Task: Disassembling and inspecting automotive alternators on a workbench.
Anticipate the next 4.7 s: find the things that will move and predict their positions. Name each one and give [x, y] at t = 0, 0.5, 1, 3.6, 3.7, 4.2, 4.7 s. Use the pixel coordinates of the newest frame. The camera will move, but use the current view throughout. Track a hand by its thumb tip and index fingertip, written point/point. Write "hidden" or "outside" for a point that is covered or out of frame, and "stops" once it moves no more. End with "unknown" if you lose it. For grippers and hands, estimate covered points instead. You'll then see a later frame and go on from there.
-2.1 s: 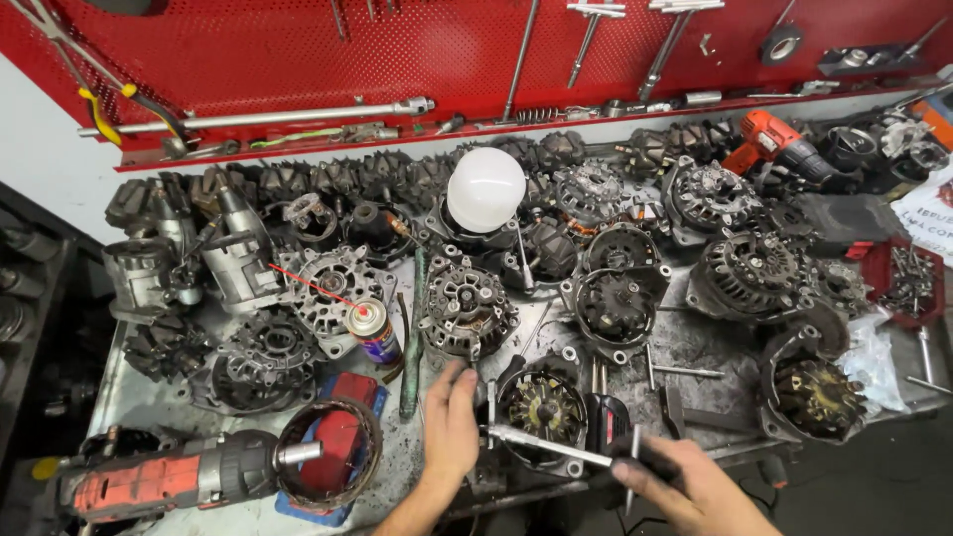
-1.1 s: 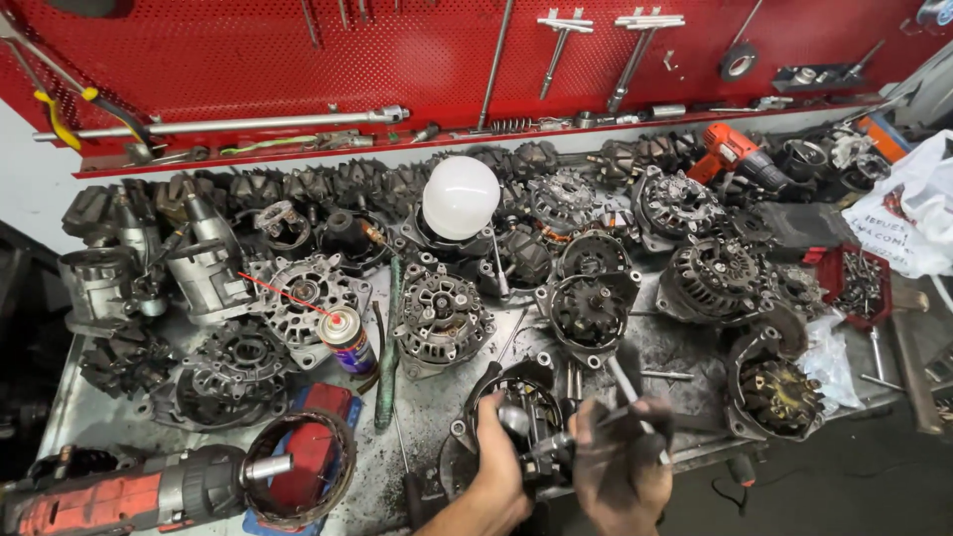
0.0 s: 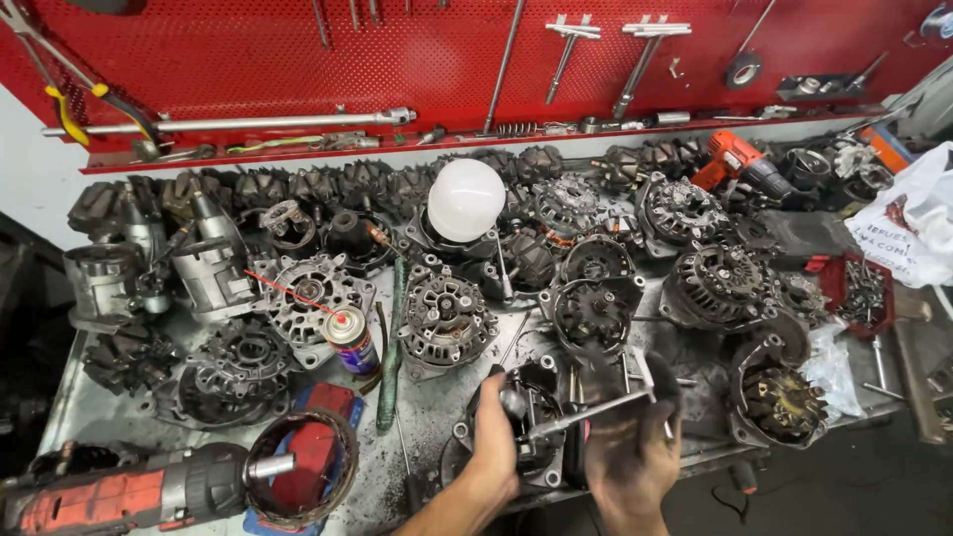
steel T-handle socket wrench: [593, 411] [572, 413] [618, 458] hidden hidden [645, 438] [584, 478]
black alternator regulator assembly: [524, 432] [500, 405] [541, 420] [529, 443] [527, 449] [535, 453] [504, 439]
small silver cylindrical capacitor: [512, 402] [494, 383] [531, 391] [513, 432] [510, 424] [516, 413] [494, 401]
left hand: [497, 377]/[515, 404] [479, 364]/[493, 382] [513, 369]/[541, 387] [495, 400]/[508, 404] [492, 398]/[507, 404] [492, 391]/[524, 415] [473, 381]/[502, 393]
right hand: [668, 397]/[647, 355] [635, 446]/[614, 399] [678, 425]/[657, 451] [649, 454]/[646, 467] [635, 454]/[635, 451] [714, 464]/[658, 457] [629, 503]/[613, 482]

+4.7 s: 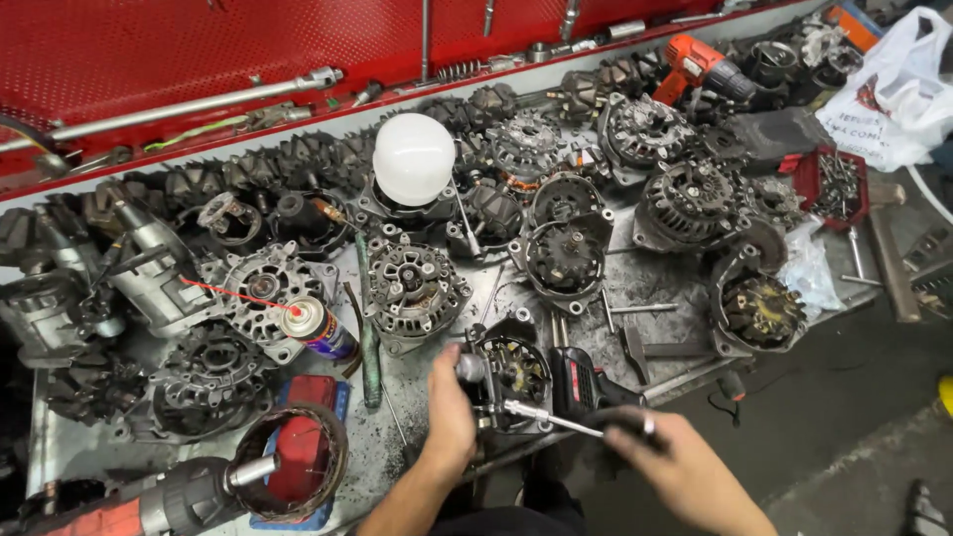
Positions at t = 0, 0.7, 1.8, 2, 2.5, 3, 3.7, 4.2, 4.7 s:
steel T-handle socket wrench: [573, 426] [650, 297] [644, 281] stops
black alternator regulator assembly: [490, 399] [486, 413] [676, 350] [690, 350] [698, 343] [744, 367] [712, 342] [696, 353] [687, 366]
small silver cylindrical capacitor: [471, 368] [457, 387] [631, 342] [643, 339] hidden hidden [630, 252] stops
left hand: [448, 348]/[481, 353] [445, 360]/[474, 366] [652, 309]/[652, 313] [665, 305]/[666, 307] [669, 294]/[657, 302] [670, 251]/[622, 267] [721, 332]/[718, 323] [690, 341]/[689, 342] [694, 358]/[680, 342]
right hand: [621, 438]/[604, 419] [646, 330]/[655, 309] [694, 379]/[697, 347] [702, 377]/[707, 344] [706, 365]/[721, 336] [728, 369]/[723, 357] [722, 342]/[713, 331] [713, 343]/[718, 326] [699, 358]/[687, 355]

